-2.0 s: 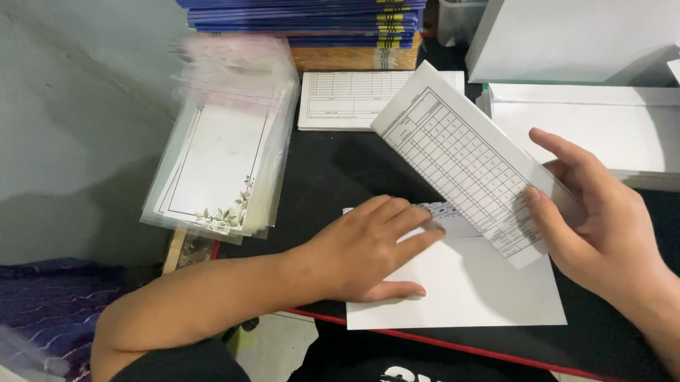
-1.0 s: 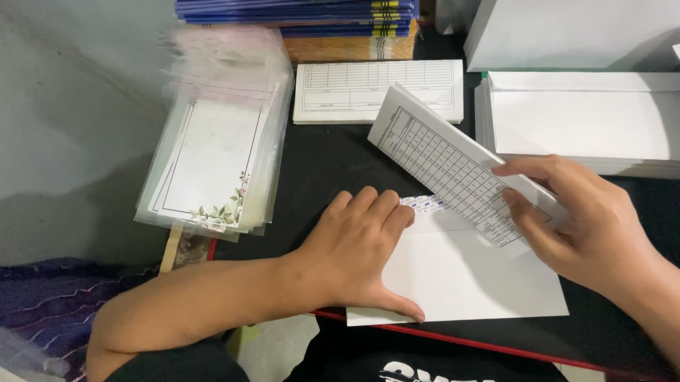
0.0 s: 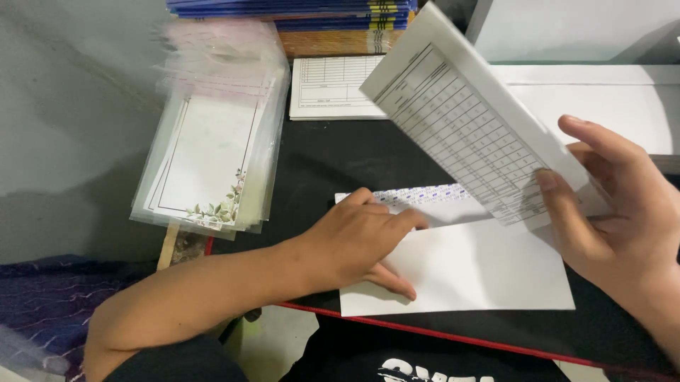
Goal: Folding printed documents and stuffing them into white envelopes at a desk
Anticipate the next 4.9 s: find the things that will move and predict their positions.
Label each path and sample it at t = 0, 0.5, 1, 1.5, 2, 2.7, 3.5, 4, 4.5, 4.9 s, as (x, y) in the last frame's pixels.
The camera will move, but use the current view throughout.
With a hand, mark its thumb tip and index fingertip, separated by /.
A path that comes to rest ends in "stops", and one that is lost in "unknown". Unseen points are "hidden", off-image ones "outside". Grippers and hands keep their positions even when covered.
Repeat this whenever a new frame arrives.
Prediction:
folded printed form: (483, 122) (503, 100) (531, 97) (510, 96) (474, 121) (457, 165) (440, 186) (433, 194) (431, 203) (434, 204)
white envelope: (452, 253) (428, 230) (424, 255) (393, 235) (408, 236) (409, 238) (407, 239) (410, 240) (410, 229) (413, 219)
left hand: (409, 301)/(414, 230) (386, 228)/(394, 216) (413, 253)/(412, 229) (379, 226)/(389, 220) (403, 208)/(395, 220) (398, 224)/(414, 211) (396, 220)/(414, 209) (414, 218)/(404, 209) (417, 217)/(408, 206) (416, 210)/(408, 203)
right hand: (548, 173)/(570, 127) (572, 158)/(596, 134) (560, 165)/(594, 153) (553, 182)/(581, 165) (526, 191)/(541, 151) (509, 208)/(497, 144) (496, 220)/(470, 162) (500, 226)/(468, 169) (492, 215)/(474, 183) (488, 218)/(460, 203)

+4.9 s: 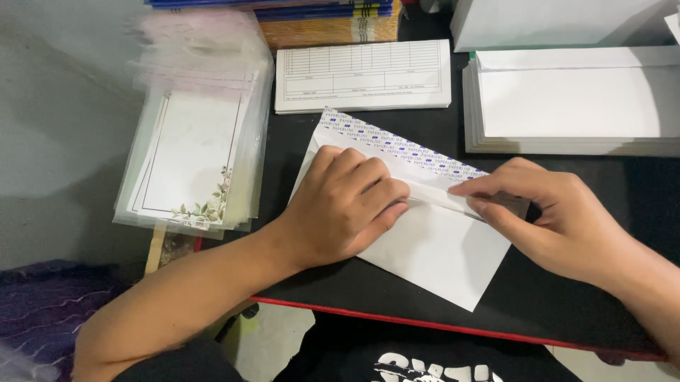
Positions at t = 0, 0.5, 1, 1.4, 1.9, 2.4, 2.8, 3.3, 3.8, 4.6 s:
white envelope: (404, 210) (406, 209) (407, 212) (452, 150) (441, 144) (453, 141) (456, 183) (452, 183) (465, 194) (605, 85)
left hand: (406, 201)/(398, 195) (402, 197)/(391, 191) (403, 203)/(393, 189) (369, 162)/(307, 68) (333, 126)/(337, 95) (341, 132)/(339, 92) (344, 146)/(354, 120) (374, 165)/(380, 130) (399, 255)/(417, 148) (530, 139)/(561, 40)
right hand: (479, 206)/(451, 193) (468, 227)/(454, 200) (485, 201)/(469, 198) (555, 155)/(545, 154) (556, 145)/(602, 61) (553, 140)/(548, 98) (548, 143)/(564, 117) (548, 141)/(547, 113) (534, 146)/(529, 124) (501, 238)/(492, 232)

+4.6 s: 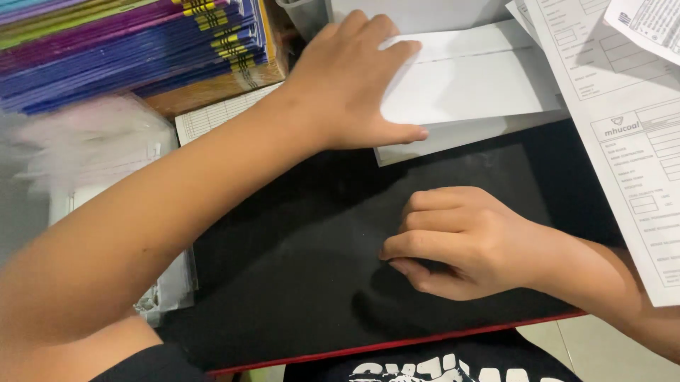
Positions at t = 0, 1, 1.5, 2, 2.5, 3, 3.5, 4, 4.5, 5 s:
white envelope: (462, 79) (470, 81) (474, 85) (473, 94) (474, 94) (465, 93) (465, 93) (467, 93) (462, 88) (462, 89)
left hand: (419, 141)/(413, 49) (451, 159)/(459, 34) (400, 176)/(451, 46) (506, 155)/outside (517, 145)/outside (356, 139)/(444, 2) (379, 116)/(468, 45) (353, 156)/(454, 46) (372, 160)/(455, 40) (365, 145)/(460, 42)
right hand: (390, 258)/(383, 254) (385, 253)/(376, 241) (387, 253)/(380, 242) (388, 252)/(381, 241) (393, 248)/(385, 237) (388, 249)/(381, 237) (385, 248)/(376, 237) (386, 248)/(378, 235) (384, 245)/(371, 233) (383, 246)/(370, 233)

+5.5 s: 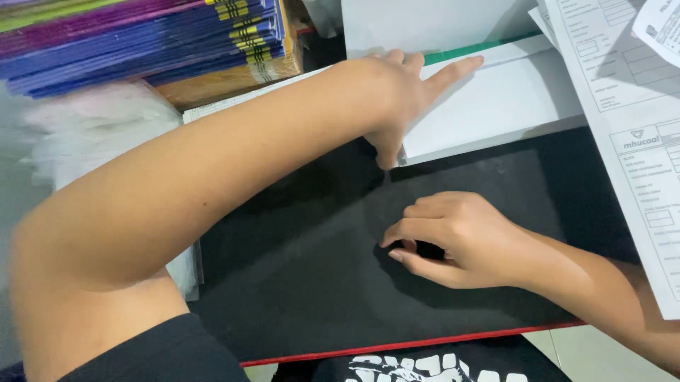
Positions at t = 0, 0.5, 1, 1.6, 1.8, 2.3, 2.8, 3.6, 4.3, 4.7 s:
left hand: (384, 174)/(476, 55) (426, 176)/(487, 35) (417, 181)/(475, 51) (428, 188)/(474, 28) (364, 110)/(457, 1) (382, 95)/(455, 51) (388, 139)/(474, 69) (369, 114)/(464, 54) (347, 264)/(347, 234) (349, 264)/(347, 232)
right hand: (392, 256)/(383, 247) (390, 256)/(381, 248) (393, 258)/(384, 249) (395, 259)/(386, 250) (394, 260)/(386, 252) (396, 259)/(384, 251) (397, 258)/(386, 249) (400, 258)/(389, 250) (401, 263)/(390, 253) (395, 269)/(386, 262)

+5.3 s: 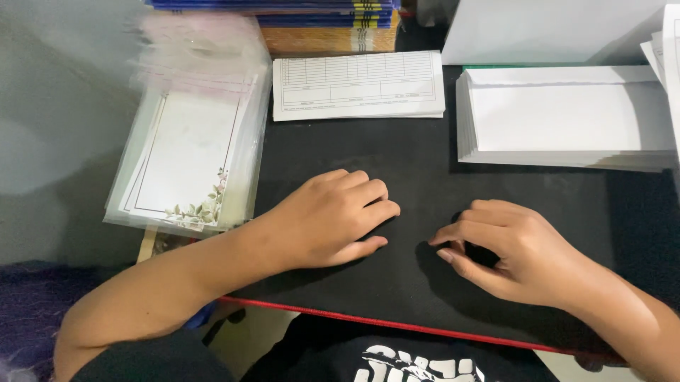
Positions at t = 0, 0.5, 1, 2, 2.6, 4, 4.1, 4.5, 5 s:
left hand: (383, 239)/(385, 215) (372, 208)/(386, 208) (373, 213)/(387, 208) (369, 213)/(384, 208) (372, 212)/(382, 209) (379, 208)/(387, 208) (380, 209)/(387, 209) (412, 250)/(428, 186) (414, 275)/(429, 188)
right hand: (442, 253)/(432, 245) (441, 257)/(430, 248) (439, 261)/(427, 252) (444, 266)/(436, 257) stops

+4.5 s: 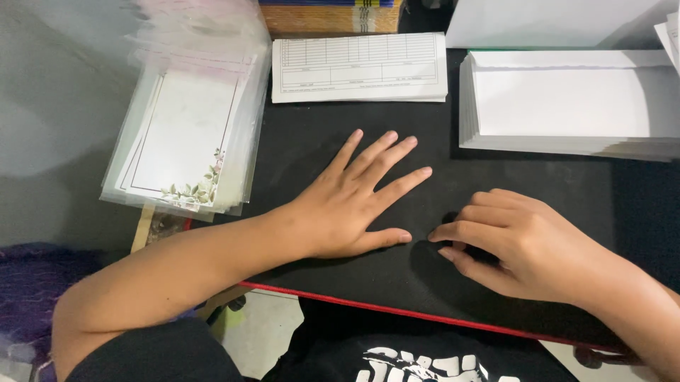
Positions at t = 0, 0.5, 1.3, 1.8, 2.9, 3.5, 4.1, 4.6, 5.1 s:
left hand: (409, 237)/(428, 172) (411, 262)/(429, 173) (405, 263)/(428, 173) (402, 260)/(426, 171) stops

